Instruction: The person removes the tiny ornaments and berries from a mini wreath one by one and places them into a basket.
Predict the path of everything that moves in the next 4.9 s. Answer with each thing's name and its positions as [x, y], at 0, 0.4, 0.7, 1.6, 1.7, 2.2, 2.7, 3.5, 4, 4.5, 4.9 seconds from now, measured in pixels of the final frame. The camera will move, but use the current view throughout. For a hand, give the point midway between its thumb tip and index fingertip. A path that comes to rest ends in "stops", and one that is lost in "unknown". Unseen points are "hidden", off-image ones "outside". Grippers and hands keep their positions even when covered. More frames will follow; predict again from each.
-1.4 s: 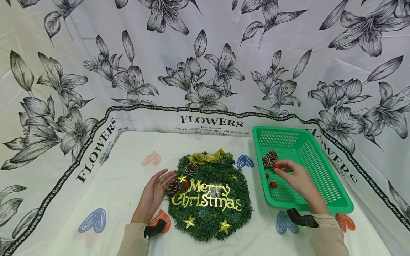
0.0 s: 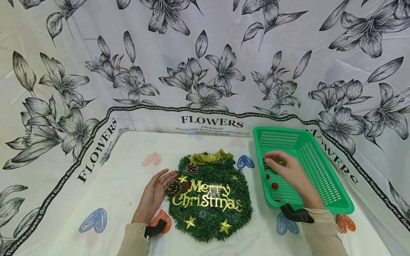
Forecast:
right hand: [262, 158] [250, 155] [237, 153] [208, 154] [206, 153] [195, 151] [188, 156] [184, 168] [181, 173] [180, 177] [178, 182]

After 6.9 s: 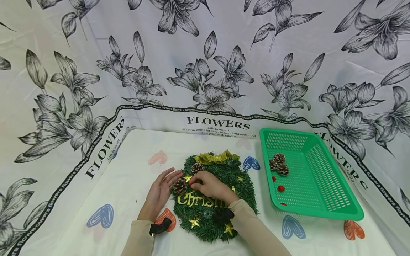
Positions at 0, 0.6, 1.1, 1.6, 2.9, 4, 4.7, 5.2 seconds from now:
small red berry: [192, 185] [191, 182] [194, 179] [197, 177] [208, 172] [232, 162] [249, 156] [261, 153]
right hand: [185, 187] [185, 184] [188, 181] [191, 179] [200, 175] [226, 162] [245, 156] [256, 153]

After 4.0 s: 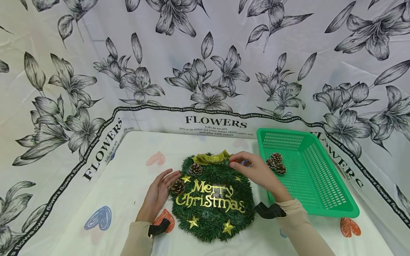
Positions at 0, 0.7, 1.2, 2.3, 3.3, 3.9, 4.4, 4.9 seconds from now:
small red berry: [231, 163] [249, 156] [260, 153] [274, 156] [279, 160] stops
right hand: [226, 164] [244, 157] [255, 153] [270, 156] [275, 160] stops

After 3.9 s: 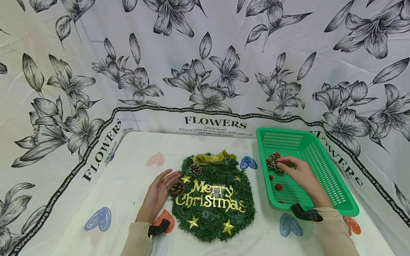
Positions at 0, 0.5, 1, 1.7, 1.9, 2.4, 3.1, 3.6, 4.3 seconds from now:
small red berry: [278, 163] [279, 162] [279, 162] [275, 175] stops
right hand: [273, 163] [274, 163] [274, 162] [274, 163] [273, 162] [267, 150] [250, 138] [227, 135] [209, 135]

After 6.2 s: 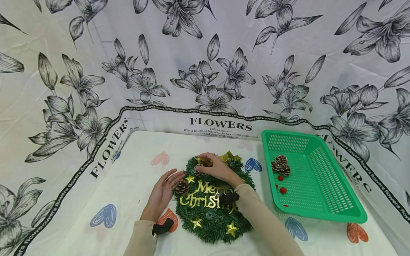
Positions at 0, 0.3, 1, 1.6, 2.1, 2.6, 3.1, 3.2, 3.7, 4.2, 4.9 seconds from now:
white-tipped brown pine cone: [201, 169] [200, 169] [202, 169] [204, 165] [206, 164] [207, 167] [212, 170] [214, 170] [220, 169] [231, 166] [249, 158]
right hand: [193, 163] [191, 165] [191, 169] [193, 166] [195, 165] [195, 168] [200, 171] [201, 172] [208, 171] [219, 167] [239, 158]

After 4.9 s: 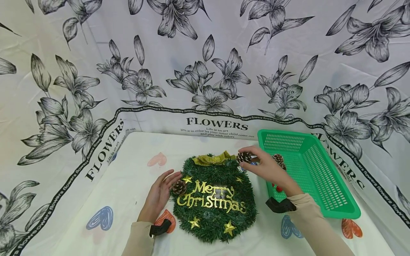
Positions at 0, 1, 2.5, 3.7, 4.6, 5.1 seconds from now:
white-tipped brown pine cone: [245, 158] [269, 152] [290, 157] [294, 161] [291, 165] [315, 199]
right hand: [235, 158] [260, 152] [280, 154] [284, 158] stops

